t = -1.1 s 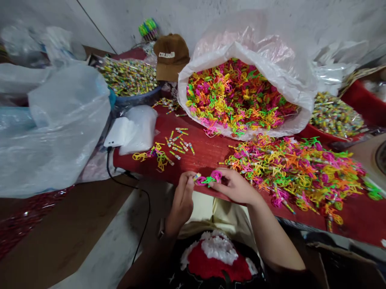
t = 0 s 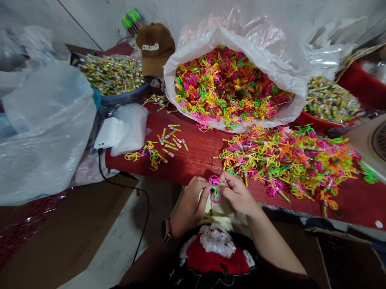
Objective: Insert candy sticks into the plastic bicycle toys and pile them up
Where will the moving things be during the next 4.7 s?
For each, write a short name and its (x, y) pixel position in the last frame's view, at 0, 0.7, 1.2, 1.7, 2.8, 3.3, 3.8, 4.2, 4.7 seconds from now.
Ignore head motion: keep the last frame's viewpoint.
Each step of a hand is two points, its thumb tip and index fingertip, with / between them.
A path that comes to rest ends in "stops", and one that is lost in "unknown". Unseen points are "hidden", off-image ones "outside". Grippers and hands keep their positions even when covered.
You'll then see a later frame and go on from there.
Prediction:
green toy bicycle with pink wheels: (215, 188) (212, 185) (207, 185) hidden hidden hidden hidden hidden hidden
wrapped candy stick: (212, 195) (210, 188) (205, 189) hidden hidden hidden hidden hidden hidden
handful of plastic toy bicycles: hidden hidden hidden hidden (200, 106) (200, 133) (196, 142) stops
green toy bicycle with yellow wheels: hidden hidden hidden hidden hidden (202, 150) (203, 166) (213, 179) (226, 189)
pair of wrapped candy sticks: hidden hidden hidden hidden (177, 154) (184, 162) (190, 171) (202, 182) (218, 190)
left hand: (207, 188)/(212, 191) (205, 188)/(210, 190) (200, 191)/(204, 196) (170, 168)/(176, 156) (177, 158)/(176, 157) (180, 167)/(184, 168) (194, 169)/(197, 167) (212, 182)/(210, 187) (221, 193)/(220, 190)
right hand: (215, 188)/(221, 188) (212, 180)/(217, 186) (206, 182)/(212, 187) (254, 150)/(255, 146) (204, 116)/(199, 105) (204, 139)/(203, 132) (207, 168)/(216, 175) (220, 191)/(214, 179) (233, 181)/(234, 190)

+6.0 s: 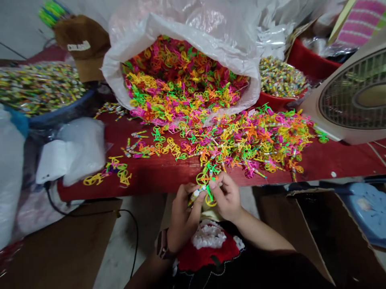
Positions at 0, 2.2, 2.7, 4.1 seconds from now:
pair of wrapped candy sticks: (197, 193) (171, 178) (180, 187) (174, 184)
green and yellow toy bicycle: hidden (184, 153) (180, 179) (172, 183)
left hand: (201, 194)/(198, 191) (172, 180)/(174, 177) (183, 187)/(186, 184) (174, 189)/(176, 184)
right hand: (211, 183)/(214, 191) (184, 147)/(181, 146) (175, 167)/(182, 173) (162, 183)/(172, 180)

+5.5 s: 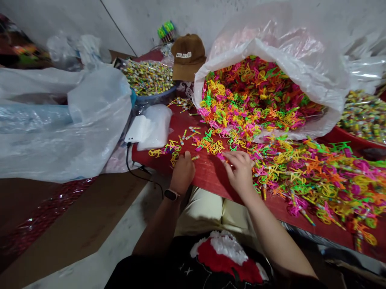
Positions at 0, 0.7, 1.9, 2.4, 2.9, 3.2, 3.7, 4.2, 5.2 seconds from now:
orange toy bicycle with pink wheels: (223, 159) (227, 179) (235, 188) (236, 193) (260, 185) hidden hidden hidden hidden
wrapped candy stick: (194, 158) (220, 189) (231, 194) (231, 195) (247, 184) hidden hidden hidden hidden
green toy bicycle with yellow and pink wheels: hidden hidden hidden hidden hidden hidden hidden (225, 173) (236, 198)
wrapped candy stick: hidden hidden hidden hidden hidden hidden (204, 180) (212, 179) (224, 200)
left hand: (190, 164)/(193, 166) (217, 188)/(221, 192) (227, 190)/(225, 198) (227, 192)/(225, 200) (228, 188)/(229, 192) (213, 179)/(215, 175) (209, 177)/(209, 175) (211, 177)/(215, 175) (233, 199)/(231, 193)
right hand: (224, 160)/(221, 155) (226, 174)/(222, 181) (243, 181)/(242, 191) (243, 186)/(241, 195) (268, 172)/(265, 177) (313, 143)/(338, 142) (228, 152)/(226, 152) (230, 173)/(229, 169) (242, 194)/(244, 188)

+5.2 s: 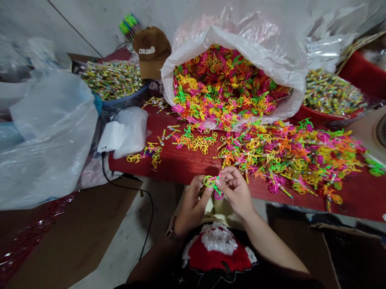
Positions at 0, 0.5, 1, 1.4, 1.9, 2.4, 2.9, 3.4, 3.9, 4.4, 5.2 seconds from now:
wrapped candy stick: (203, 189) (205, 188) (207, 193) (208, 197) hidden hidden hidden hidden hidden hidden hidden
yellow toy bicycle: hidden hidden hidden hidden hidden hidden (194, 164) (198, 164) (219, 159) (212, 175) (213, 183)
wrapped candy stick: hidden hidden hidden hidden hidden hidden (179, 159) (187, 166) (188, 165) (201, 178) (209, 183)
left hand: (211, 187)/(210, 182) (211, 186)/(207, 190) (215, 190)/(213, 192) (218, 193)/(218, 198) (183, 171)/(191, 175) (174, 144)/(176, 142) (179, 158)/(177, 160) (190, 169)/(185, 166) (191, 170)/(190, 161) (204, 179)/(208, 180) (208, 186)/(213, 189)
right hand: (216, 181)/(220, 175) (221, 178)/(226, 172) (222, 177)/(231, 176) (223, 180)/(229, 184) (276, 131)/(291, 131) (198, 155)/(197, 149) (203, 169)/(199, 167) (201, 171)/(199, 164) (216, 161)/(215, 152) (213, 167)/(218, 169) (219, 177)/(212, 171)

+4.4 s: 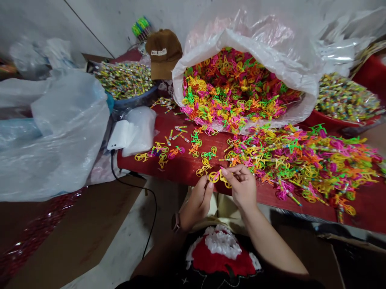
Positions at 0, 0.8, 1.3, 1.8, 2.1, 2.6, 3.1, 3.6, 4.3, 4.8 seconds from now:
yellow toy bicycle: (220, 178) (222, 187) (224, 190) hidden hidden hidden hidden hidden hidden hidden
wrapped candy stick: (209, 181) (217, 187) (222, 194) hidden hidden hidden hidden hidden hidden hidden
yellow toy bicycle: (203, 167) (203, 167) (203, 167) (203, 167) (203, 167) (207, 172) (211, 169) (221, 180) (244, 205) (241, 208)
wrapped candy stick: hidden hidden hidden hidden hidden hidden (193, 146) (212, 176) (238, 209) (236, 212)
left hand: (211, 183)/(215, 183) (216, 190)/(221, 193) (220, 199)/(226, 199) (177, 160)/(174, 150) (179, 159)/(180, 154) (192, 153)/(189, 150) (193, 150)/(193, 153) (211, 183)/(215, 178) (242, 210)/(239, 220) (241, 211)/(234, 224)
right hand: (222, 171)/(226, 172) (229, 181)/(221, 175) (230, 183)/(223, 178) unknown

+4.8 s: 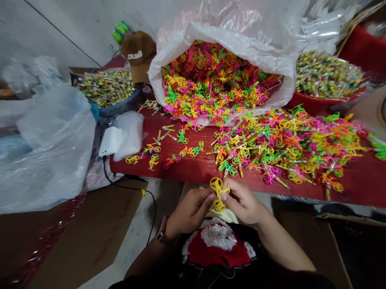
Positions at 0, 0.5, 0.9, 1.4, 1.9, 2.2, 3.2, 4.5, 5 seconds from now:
yellow toy bicycle: (219, 193) (218, 195) (216, 199) (266, 128) hidden hidden hidden hidden hidden
orange toy bicycle with magenta wheels: (172, 161) (172, 161) (172, 161) (172, 161) (179, 159) (183, 169) (190, 170) (198, 160) (208, 169)
small bunch of wrapped candy sticks: hidden hidden hidden hidden hidden hidden (164, 129) (171, 137) (194, 178)
left hand: (216, 196)/(214, 208) (212, 197)/(214, 209) (212, 195)/(211, 207) (178, 163)/(174, 157) (164, 149)/(168, 144) (157, 141)/(158, 138) (164, 136)/(164, 136) (175, 141)/(174, 142) (205, 179)/(204, 179)
right hand: (221, 192)/(227, 199) (220, 197)/(225, 202) (218, 200)/(221, 203) (278, 125)/(278, 128) (190, 168)/(182, 158) (186, 172)/(185, 168) (190, 172)/(188, 164) (196, 164)/(194, 159) (212, 163)/(206, 157)

